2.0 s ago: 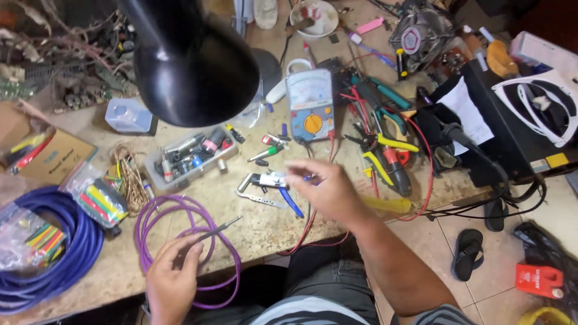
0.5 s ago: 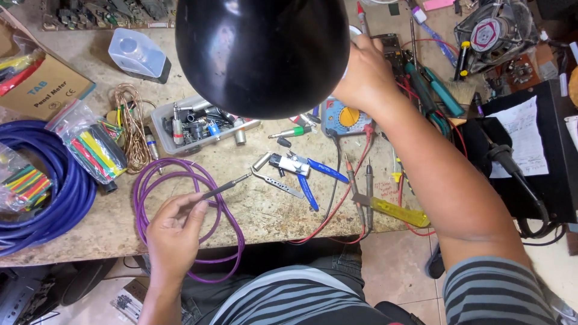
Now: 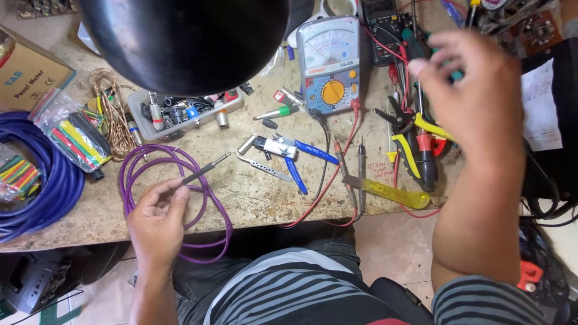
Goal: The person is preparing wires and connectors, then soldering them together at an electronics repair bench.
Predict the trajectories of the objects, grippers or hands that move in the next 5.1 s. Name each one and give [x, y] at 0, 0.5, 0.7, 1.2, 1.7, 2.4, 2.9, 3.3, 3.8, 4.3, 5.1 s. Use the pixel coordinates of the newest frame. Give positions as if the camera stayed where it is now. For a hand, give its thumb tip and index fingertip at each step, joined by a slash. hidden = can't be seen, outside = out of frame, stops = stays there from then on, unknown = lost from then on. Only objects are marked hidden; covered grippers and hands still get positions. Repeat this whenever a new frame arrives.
purple cable with sleeved jack plug: [175, 190] [180, 186] [180, 185] [174, 188] [165, 188] [176, 186] [180, 184] [178, 186] [152, 197] [149, 210] [154, 208]
blue-grey analog multimeter with orange dial: [329, 67] [329, 67] [329, 67] [327, 62] [375, 62] [324, 70] stops
white lighter with black top: [275, 147] [271, 136] [277, 142] stops
left hand: [186, 191]/[180, 180] [191, 185]/[185, 175] [192, 186]/[186, 176] [194, 186]/[190, 176] [190, 187]/[188, 176] [188, 183]/[183, 173] [194, 180]/[188, 171] [198, 183]/[194, 173] [205, 186]/[201, 177] [207, 201]/[212, 192] [217, 205]/[217, 197]
right hand: [406, 66]/[420, 45] [264, 155]/[260, 130] [294, 150]/[295, 128] [296, 82]/[353, 4] [361, 59]/[412, 7] [428, 109]/[442, 93] [402, 142]/[412, 131] [372, 138]/[375, 130] [253, 180]/[254, 135] [244, 191]/[236, 178] [250, 186]/[241, 172]

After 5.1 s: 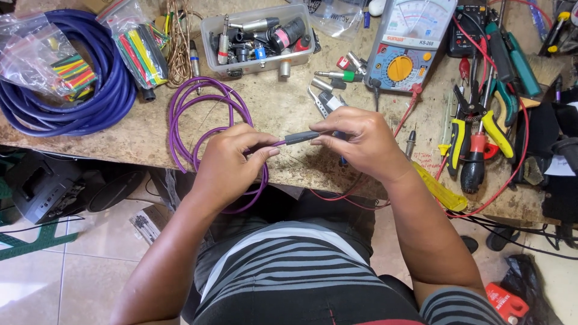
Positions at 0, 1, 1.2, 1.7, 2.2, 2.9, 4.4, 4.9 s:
purple cable with sleeved jack plug: [219, 135] [223, 125] [219, 127] [225, 127] [241, 142] [248, 160] [234, 152] [233, 151]
white lighter with black top: [332, 102] [332, 102] [329, 103] [380, 143] [375, 212] [366, 238] [371, 241] [373, 243]
left hand: [277, 149]/[278, 142] [256, 134]/[258, 113] [258, 135]/[260, 120] [279, 136]/[283, 125] [322, 191]/[329, 183] [360, 222]/[364, 218] [333, 213]/[333, 210] [332, 218]/[336, 213]
right hand: [315, 138]/[311, 121] [366, 122]/[369, 108] [326, 114]/[336, 97] [386, 141]/[377, 139] [387, 211]/[363, 219] [383, 240]/[355, 236] [350, 224]/[353, 210] [348, 226]/[355, 213]

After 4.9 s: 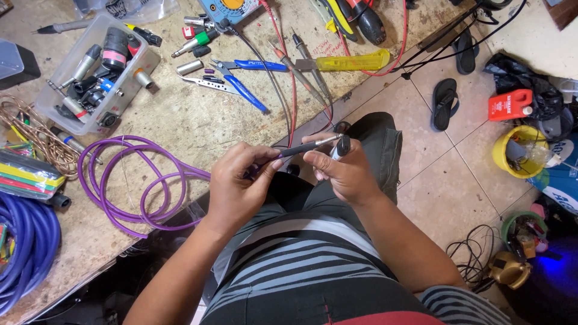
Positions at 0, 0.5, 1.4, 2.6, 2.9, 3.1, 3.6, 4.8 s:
purple cable with sleeved jack plug: [149, 181] [150, 182] [153, 186] [142, 182] [142, 183] [143, 184] [138, 183] [155, 182]
white lighter with black top: [340, 149] [360, 148] [357, 145] [283, 104] [284, 104] [285, 104] [309, 101] [317, 150]
left hand: [281, 159]/[279, 153] [290, 162]/[282, 140] [304, 151]/[305, 137] [238, 120]/[234, 110] [237, 121]/[235, 111] [237, 122]/[234, 113] [232, 143]/[237, 135] [292, 140]/[292, 134]
right hand: [305, 154]/[303, 139] [329, 142]/[321, 137] [324, 138]/[317, 134] [252, 103]/[252, 107] [256, 104]/[253, 107] [256, 104]/[253, 106] [284, 97]/[279, 96] [324, 137]/[309, 157]

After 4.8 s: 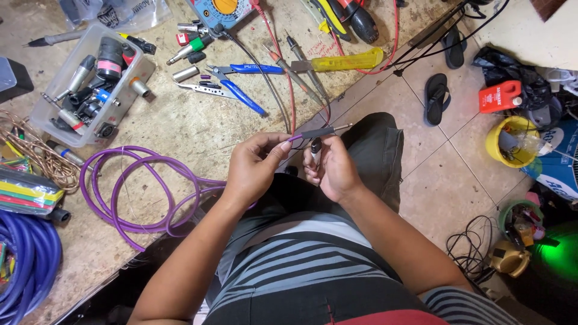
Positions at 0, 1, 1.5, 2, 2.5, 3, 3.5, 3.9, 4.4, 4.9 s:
purple cable with sleeved jack plug: [155, 191] [154, 194] [154, 196] [162, 195] [164, 187] [165, 185] [217, 181] [238, 159] [235, 155] [233, 148]
white lighter with black top: [315, 151] [313, 141] [312, 143] [320, 129] [319, 134] [322, 134] [327, 138] [334, 131] [323, 141] [325, 142]
left hand: [290, 142]/[290, 136] [280, 139]/[284, 134] [279, 138]/[282, 133] [267, 136]/[272, 129] [265, 136]/[272, 131] [262, 136]/[269, 131] [252, 137]/[256, 127] [242, 134]/[245, 124] [241, 132]/[243, 123] [237, 133]/[243, 124]
right hand: [321, 137]/[307, 158] [318, 125]/[305, 147] [318, 125]/[305, 144] [324, 128]/[319, 146] [321, 134]/[321, 148] [317, 138]/[314, 133] [316, 140]/[333, 151] [327, 138]/[333, 139] [327, 141]/[327, 156] [332, 144]/[326, 153]

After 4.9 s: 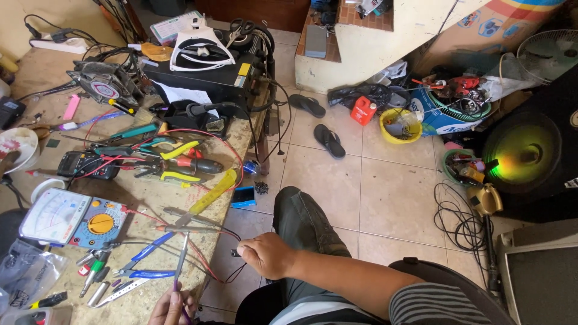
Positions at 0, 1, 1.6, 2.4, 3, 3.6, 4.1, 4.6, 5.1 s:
purple cable with sleeved jack plug: [183, 311] outside outside outside outside outside outside [266, 219] [260, 253]
white lighter with black top: [238, 253] [229, 258] [243, 241] [289, 233] [293, 233] [291, 234] [292, 232] [290, 232] [279, 227]
left hand: [178, 297]/[181, 285] [196, 275]/[200, 267] [215, 261]/[216, 254] [262, 239]/[265, 236] [266, 238]/[264, 233] [267, 239]/[264, 234] [269, 241]/[266, 236] [261, 235]/[260, 231] [176, 243]/[170, 241]
right hand: [241, 251]/[248, 258] [216, 246]/[222, 273] [235, 230]/[239, 254] [287, 219]/[285, 246] [289, 218]/[287, 243] [286, 219]/[284, 243] [288, 217]/[284, 240] [284, 236]/[282, 239] [286, 234]/[276, 226]

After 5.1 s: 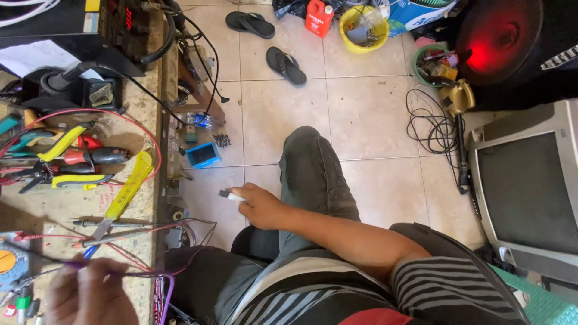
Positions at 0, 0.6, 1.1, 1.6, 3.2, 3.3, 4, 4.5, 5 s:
purple cable with sleeved jack plug: [163, 287] outside outside outside [236, 225] stops
white lighter with black top: [232, 195] [118, 240] [106, 247] [106, 247] [106, 247] [106, 247] [106, 247] hidden hidden
left hand: [92, 265]/[79, 268] outside outside outside outside outside [243, 38]/[250, 55] [356, 145]/[357, 153] [344, 183]/[347, 194]
right hand: [238, 204]/[227, 197] [113, 251]/[100, 237] [136, 191]/[112, 193] [37, 198]/[9, 180] outside outside outside outside outside

